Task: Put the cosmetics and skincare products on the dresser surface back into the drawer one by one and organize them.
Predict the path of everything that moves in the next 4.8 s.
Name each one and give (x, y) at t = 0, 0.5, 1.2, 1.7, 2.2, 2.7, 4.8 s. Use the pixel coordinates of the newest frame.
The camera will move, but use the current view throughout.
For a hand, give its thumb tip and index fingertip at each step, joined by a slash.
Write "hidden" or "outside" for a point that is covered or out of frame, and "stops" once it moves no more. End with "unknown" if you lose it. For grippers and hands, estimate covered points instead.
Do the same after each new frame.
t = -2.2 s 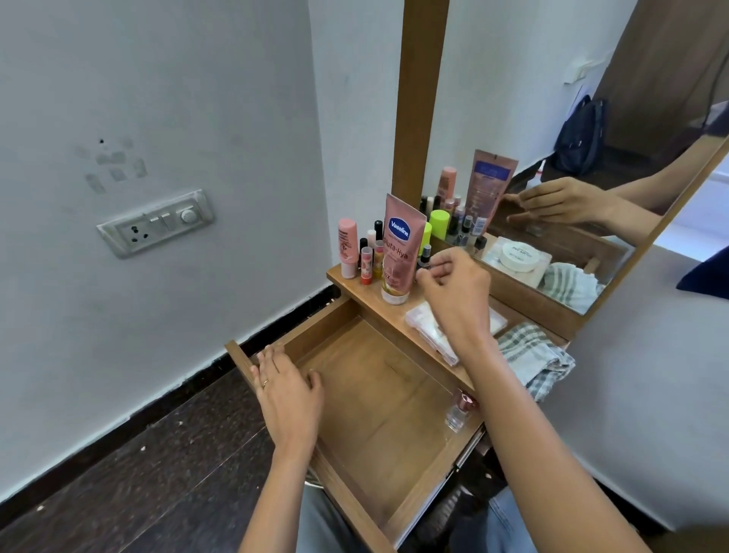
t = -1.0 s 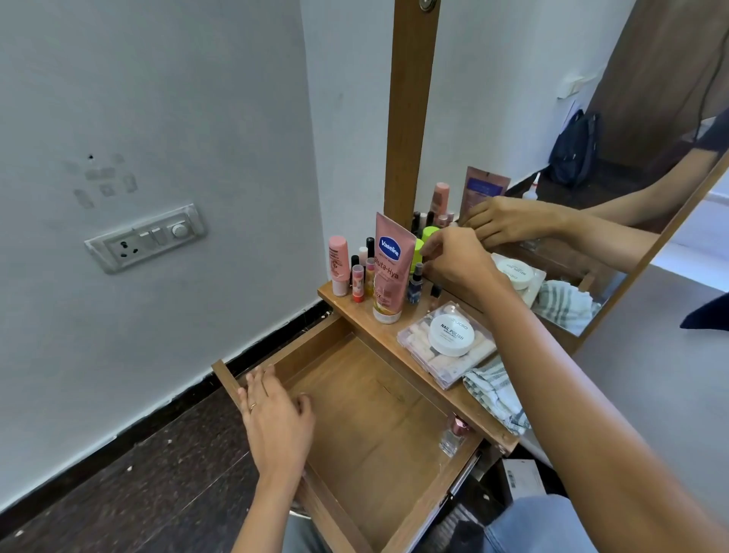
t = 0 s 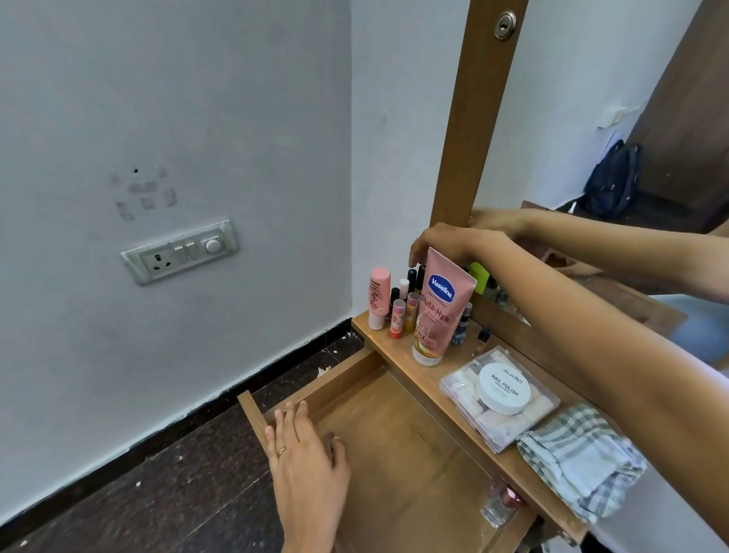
green nail polish bottle: hidden hidden (430, 199) (366, 387) hidden hidden (382, 370)
right hand: (425, 262)/(412, 261) (427, 264)/(425, 265) (451, 171)/(439, 167) (365, 359)/(354, 361) (375, 364)/(367, 363) (372, 360)/(364, 350) (359, 397)/(363, 411)

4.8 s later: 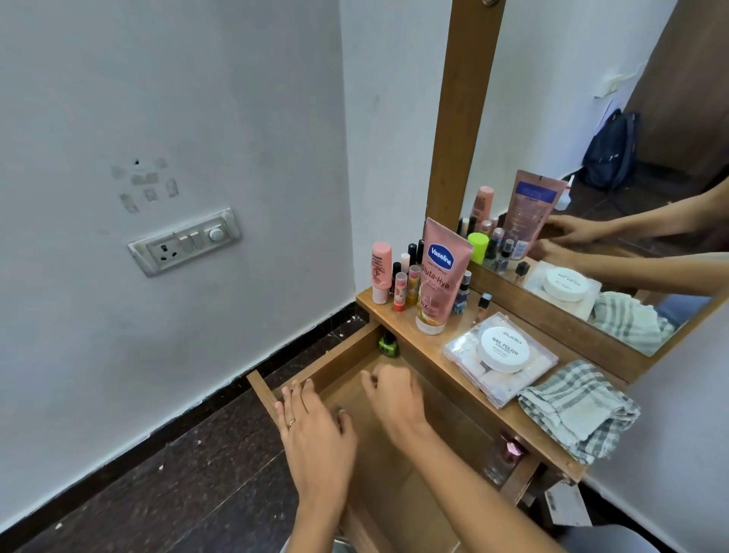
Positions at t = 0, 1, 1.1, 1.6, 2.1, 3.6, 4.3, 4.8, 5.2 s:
right hand: (367, 368)/(371, 382) (429, 238)/(417, 233) (428, 237)/(417, 235) (425, 243)/(419, 244) (418, 240)/(413, 241) (372, 343)/(367, 348) (380, 362)/(374, 342) (378, 366)/(382, 360) (376, 356)/(384, 353)

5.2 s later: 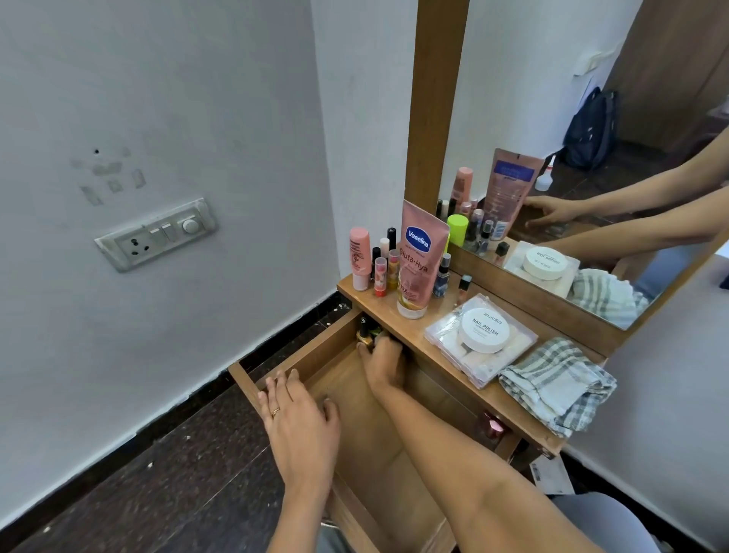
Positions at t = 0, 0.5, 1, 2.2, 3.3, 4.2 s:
pink Vaseline tube: (419, 260) (419, 260) (420, 262) (449, 265) (458, 260) (436, 254)
right hand: (360, 342)/(368, 339) (354, 369)/(358, 365) (417, 253)/(439, 243) (463, 247)/(456, 236) (472, 238)/(464, 228) (410, 178)/(399, 179)

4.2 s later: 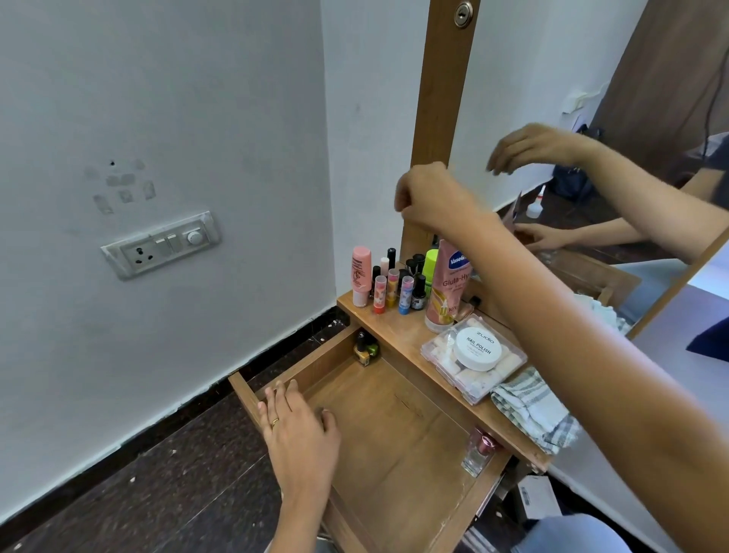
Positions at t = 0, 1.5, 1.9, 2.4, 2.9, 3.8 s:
brown nail polish bottle: hidden hidden hidden (404, 256) (348, 318) hidden
right hand: (413, 204)/(402, 205) (397, 252)/(397, 242) (400, 252)/(398, 250) (401, 221)/(402, 212) (354, 280)/(344, 274) (346, 347)/(342, 336)

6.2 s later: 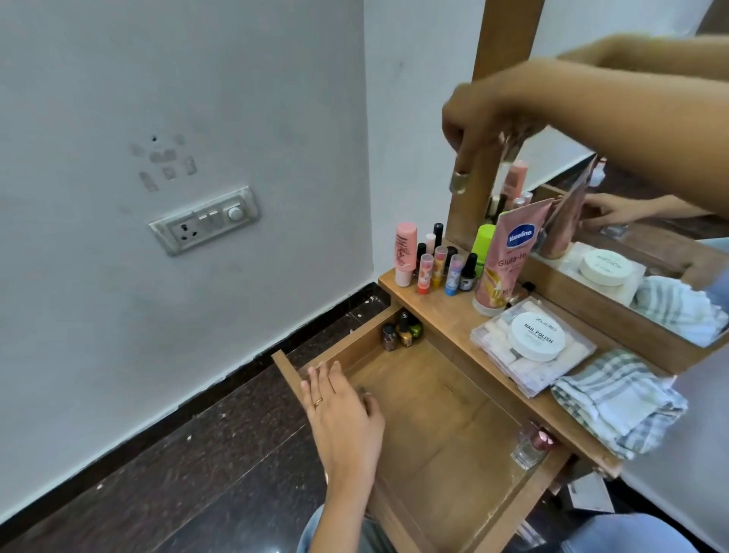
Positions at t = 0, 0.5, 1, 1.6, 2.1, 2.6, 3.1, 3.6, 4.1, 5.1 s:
black nail polish with white cap: (431, 243) (431, 243) (431, 243) (431, 243) (431, 243) (431, 243) (424, 241) (420, 235) (415, 166) hidden

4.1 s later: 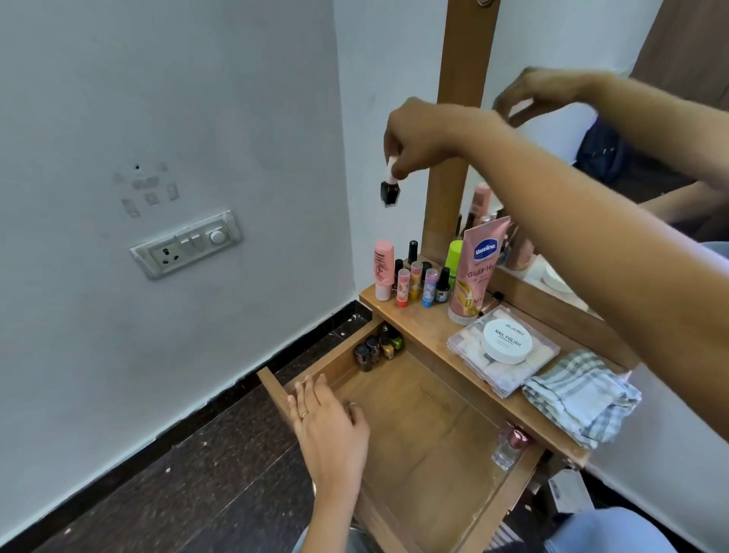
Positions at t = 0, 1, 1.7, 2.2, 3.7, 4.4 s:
black nail polish with white cap: (390, 188) hidden (397, 351) (402, 348) stops
right hand: (396, 174)/(402, 159) (402, 346)/(391, 344) (389, 361)/(398, 354) (400, 356)/(409, 348) (433, 192)/(425, 196) (400, 262)/(399, 251)

